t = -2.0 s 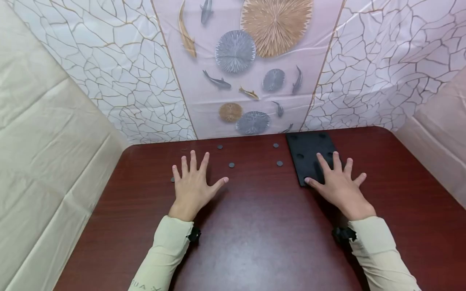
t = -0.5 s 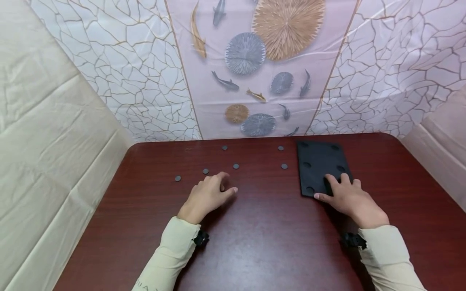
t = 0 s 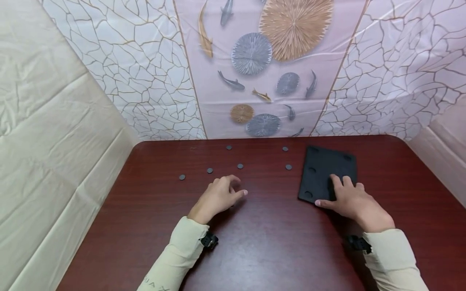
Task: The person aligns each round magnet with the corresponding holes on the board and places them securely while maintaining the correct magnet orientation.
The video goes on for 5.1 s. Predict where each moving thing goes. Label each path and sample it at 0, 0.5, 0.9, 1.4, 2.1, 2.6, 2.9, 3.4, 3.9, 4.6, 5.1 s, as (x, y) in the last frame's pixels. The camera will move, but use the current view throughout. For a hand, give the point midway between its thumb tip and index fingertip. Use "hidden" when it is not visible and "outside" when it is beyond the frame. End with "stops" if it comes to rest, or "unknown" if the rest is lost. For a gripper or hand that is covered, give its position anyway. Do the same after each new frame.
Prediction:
black rectangular board with round holes: (328, 176) (322, 187) (318, 191) (315, 193) (310, 201) (304, 205) (296, 207) (288, 210) (280, 210) (268, 208) (264, 207)
left hand: (248, 187) (256, 194) (270, 203) (276, 205) (275, 205) (266, 199) (262, 198) (258, 198) (251, 197) (240, 193) (238, 193)
right hand: (328, 189) (322, 197) (319, 199) (314, 203) (307, 206) (299, 214) (295, 222) (287, 228) (291, 205) (306, 187) (299, 188)

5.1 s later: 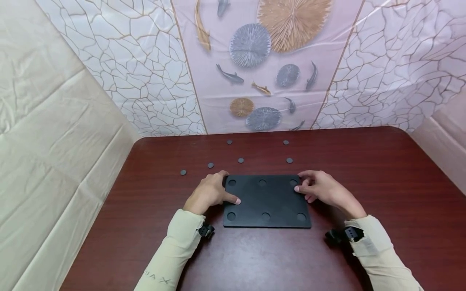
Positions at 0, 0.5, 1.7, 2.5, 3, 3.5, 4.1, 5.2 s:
left hand: (239, 187) (237, 184) (238, 184) (234, 183) stops

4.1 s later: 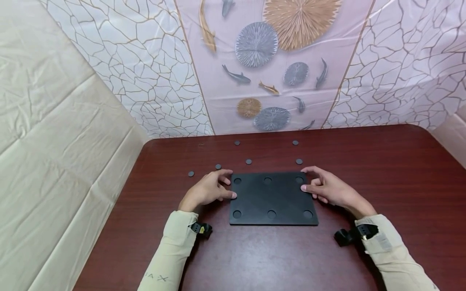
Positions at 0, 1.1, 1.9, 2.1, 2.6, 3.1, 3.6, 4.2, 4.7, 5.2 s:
right hand: (303, 179) (304, 178) (313, 162) (313, 160) (305, 159) (301, 162) (302, 163) (301, 161) (298, 160) (288, 163)

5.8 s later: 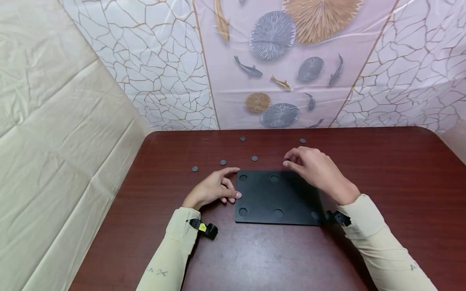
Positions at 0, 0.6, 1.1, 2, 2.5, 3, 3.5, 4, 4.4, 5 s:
small round gray magnet: hidden hidden (272, 166) (257, 165) (249, 175) (245, 175) stops
right hand: (288, 163) (280, 167) (274, 167) (260, 167) (251, 174) (249, 176) (248, 176) (246, 177) (246, 177) (253, 173)

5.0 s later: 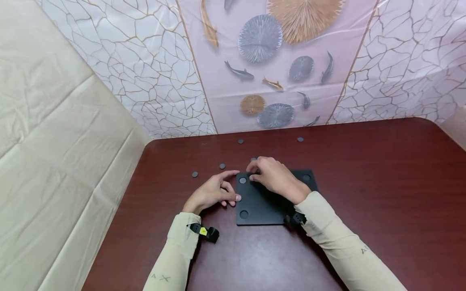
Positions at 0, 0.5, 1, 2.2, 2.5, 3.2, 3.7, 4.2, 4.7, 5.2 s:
right hand: (252, 175) (255, 172) (260, 167) (269, 158) (269, 158) (269, 157) (269, 155) (267, 156) (265, 158) (258, 161)

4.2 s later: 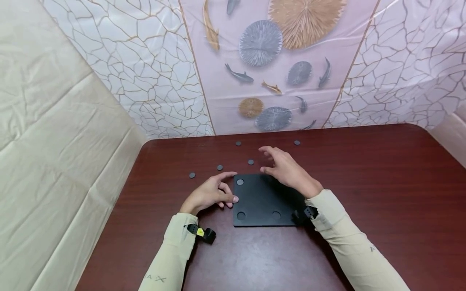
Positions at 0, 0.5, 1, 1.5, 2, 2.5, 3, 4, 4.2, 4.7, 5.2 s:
left hand: (243, 184) (243, 185) (242, 185) (239, 192) (231, 196) stops
right hand: (264, 158) (263, 160) (256, 163) (245, 163) (228, 166) (224, 168) (223, 169) (223, 168) (224, 167) (223, 169) (231, 150)

